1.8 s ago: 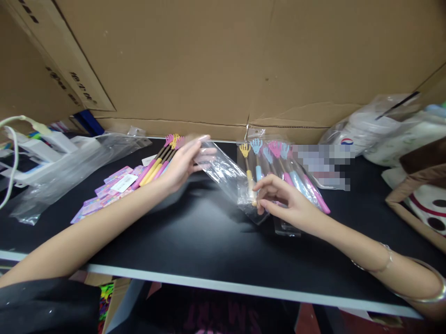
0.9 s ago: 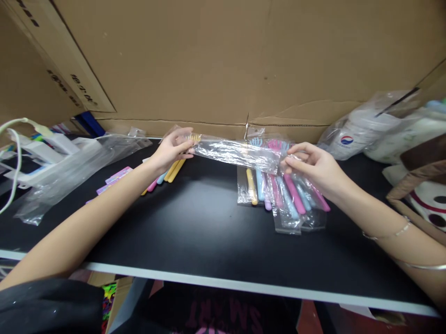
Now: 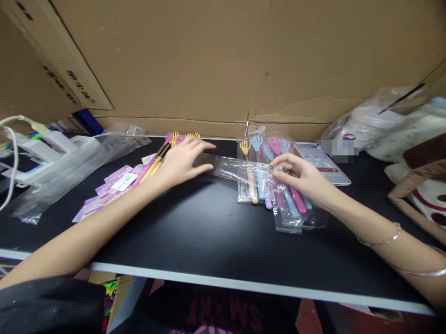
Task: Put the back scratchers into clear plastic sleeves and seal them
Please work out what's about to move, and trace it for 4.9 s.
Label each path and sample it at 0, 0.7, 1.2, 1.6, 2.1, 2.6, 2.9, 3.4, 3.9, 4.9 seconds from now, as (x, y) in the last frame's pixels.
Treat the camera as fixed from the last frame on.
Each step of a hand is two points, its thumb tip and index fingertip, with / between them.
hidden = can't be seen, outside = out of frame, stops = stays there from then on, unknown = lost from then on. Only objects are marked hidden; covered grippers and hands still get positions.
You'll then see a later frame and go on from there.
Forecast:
clear plastic sleeve: (223, 168) (219, 181) (217, 181) (216, 179) (216, 181) (214, 184) (215, 184) (211, 175) (188, 137) (180, 139)
yellow back scratcher: (181, 157) (181, 157) (181, 157) (181, 157) (181, 157) (181, 157) (181, 157) (181, 157) (181, 157) (201, 162)
left hand: (212, 165)/(213, 148) (230, 198)/(231, 168) (228, 189)/(233, 168) (227, 189)/(233, 163) (226, 188)/(239, 173) (225, 192)/(238, 178) (226, 191)/(238, 178) (222, 181)/(233, 171) (189, 143)/(195, 132) (187, 143)/(192, 133)
right hand: (271, 172)/(271, 167) (267, 177)/(265, 171) (265, 179)/(266, 171) (263, 183)/(259, 162) (263, 182)/(258, 163) (259, 194)/(255, 168) (260, 194)/(254, 168) (265, 179)/(261, 162) (226, 172)/(222, 168) (198, 171)/(198, 171)

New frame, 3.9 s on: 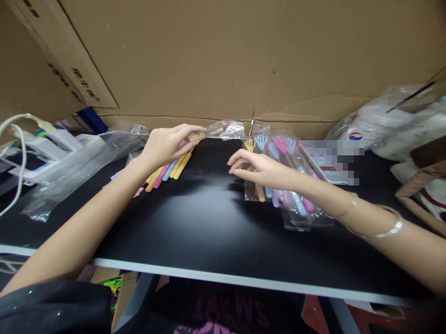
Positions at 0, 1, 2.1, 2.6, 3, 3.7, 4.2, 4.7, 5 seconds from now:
clear plastic sleeve: (195, 135) (187, 137) (201, 154) (201, 160) (202, 162) (203, 164) (207, 169) stops
yellow back scratcher: (186, 159) (208, 161) (242, 168) (281, 162) (284, 168) (283, 179) (281, 177) (282, 172) (277, 175)
left hand: (196, 142)/(202, 131) (194, 142)/(199, 132) (212, 162)/(218, 149) (215, 169)/(222, 155) (217, 171)/(222, 158) (216, 172)/(222, 159) (218, 177)/(226, 163) stops
right hand: (234, 171)/(230, 167) (204, 169)/(204, 170) (233, 164)/(230, 163) (292, 167)/(282, 167) (296, 176)/(297, 175) (291, 185)/(294, 184) (293, 181)/(293, 179) (294, 174)/(293, 173) (292, 177)/(288, 175)

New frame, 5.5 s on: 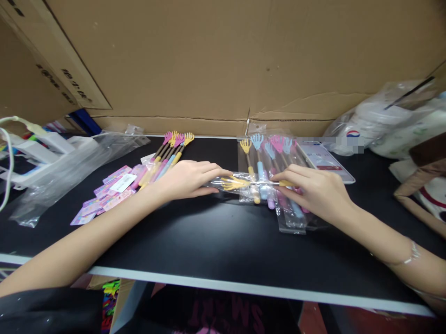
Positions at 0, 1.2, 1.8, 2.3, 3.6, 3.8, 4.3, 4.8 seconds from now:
clear plastic sleeve: (210, 182) (212, 186) (215, 187) (227, 178) (244, 160) (244, 163) (247, 167) (248, 165)
yellow back scratcher: (263, 183) (261, 187) (259, 186) (259, 179) (264, 163) (263, 164) stops
left hand: (220, 189)/(228, 175) (226, 196)/(236, 179) (224, 192)/(235, 178) (219, 184)/(230, 171) (212, 169)/(213, 145) (212, 171)/(214, 149) (216, 173)/(219, 157) (210, 173)/(214, 148)
right hand: (278, 183)/(274, 182) (275, 186)/(270, 185) (277, 184)/(274, 184) (282, 182)/(284, 182) (298, 169)/(295, 166) (292, 170)/(292, 168) (284, 174)/(286, 171) (286, 172)/(287, 168)

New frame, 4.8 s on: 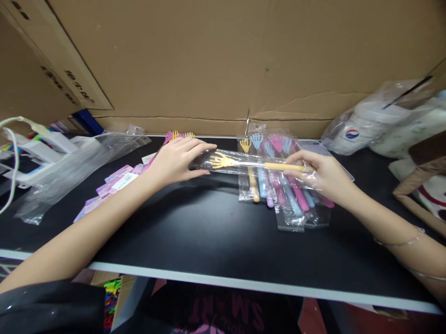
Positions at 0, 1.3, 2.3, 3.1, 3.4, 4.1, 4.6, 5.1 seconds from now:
clear plastic sleeve: (248, 163) (251, 163) (251, 166) (257, 165) (259, 165) (258, 163) (259, 163) (264, 164)
yellow back scratcher: (260, 164) (256, 165) (248, 168) (250, 167) stops
left hand: (210, 172)/(214, 147) (210, 171)/(213, 153) (213, 176)/(217, 157) (211, 175)/(216, 154) (210, 174)/(215, 155) (209, 172)/(214, 154) (210, 174)/(222, 157) (210, 175)/(222, 158)
right hand: (285, 171)/(286, 167) (285, 167)/(287, 161) (287, 165)/(276, 162) (291, 162)/(281, 161) (295, 164)/(282, 161) (292, 162)/(284, 161) (294, 158)/(281, 155) (293, 168)/(278, 155)

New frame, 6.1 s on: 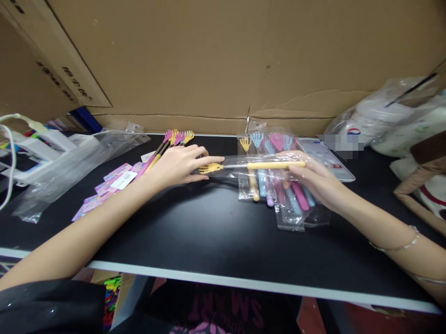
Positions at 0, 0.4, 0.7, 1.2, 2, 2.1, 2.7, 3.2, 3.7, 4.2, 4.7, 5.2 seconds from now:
clear plastic sleeve: (261, 165) (261, 166) (262, 163) (253, 177) (229, 181) (229, 181) (227, 181) (226, 177) (226, 176) stops
yellow back scratcher: (249, 166) (249, 166) (251, 162) (252, 174) (229, 177) (229, 179) (226, 176) (226, 175) (226, 175) stops
left hand: (209, 175)/(221, 158) (209, 177)/(221, 159) (220, 171)/(224, 155) (254, 173)/(250, 169) (226, 181)/(230, 177) (224, 186)/(229, 179) (227, 222)/(224, 219) (226, 212)/(221, 211) (221, 204)/(222, 204) (221, 200)/(228, 201) (221, 199)/(226, 199) (218, 197)/(226, 194)
right hand: (287, 165)/(276, 156) (288, 163)/(276, 157) (292, 163)/(281, 159) (272, 193)/(257, 188) (248, 229)/(235, 213) (248, 231)/(235, 214) (247, 232)/(235, 214) (245, 228)/(236, 215) (238, 203)/(237, 206) (236, 197)/(240, 200) (236, 198)/(236, 202) (239, 201)/(231, 197)

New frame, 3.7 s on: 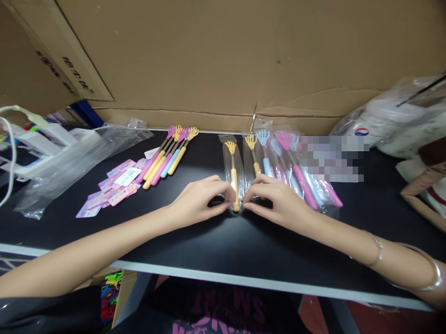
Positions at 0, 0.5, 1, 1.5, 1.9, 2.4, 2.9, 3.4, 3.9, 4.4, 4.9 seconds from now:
left hand: (229, 203)/(230, 203) (228, 199)/(236, 200) (229, 198)/(233, 198) (226, 196)/(233, 193) (224, 198)/(232, 192) (224, 202)/(231, 195) (225, 205)/(230, 198) (226, 207)/(232, 197) (226, 207)/(231, 198) (225, 201)/(230, 195) (226, 196)/(235, 187)
right hand: (246, 203)/(245, 205) (244, 196)/(248, 199) (243, 197)/(244, 201) (247, 200)/(239, 196) (248, 203)/(236, 195) (247, 204)/(236, 195) (245, 208)/(237, 193) (249, 205)/(238, 198) (249, 203)/(239, 199) (249, 201)/(239, 199) (248, 205)/(232, 198)

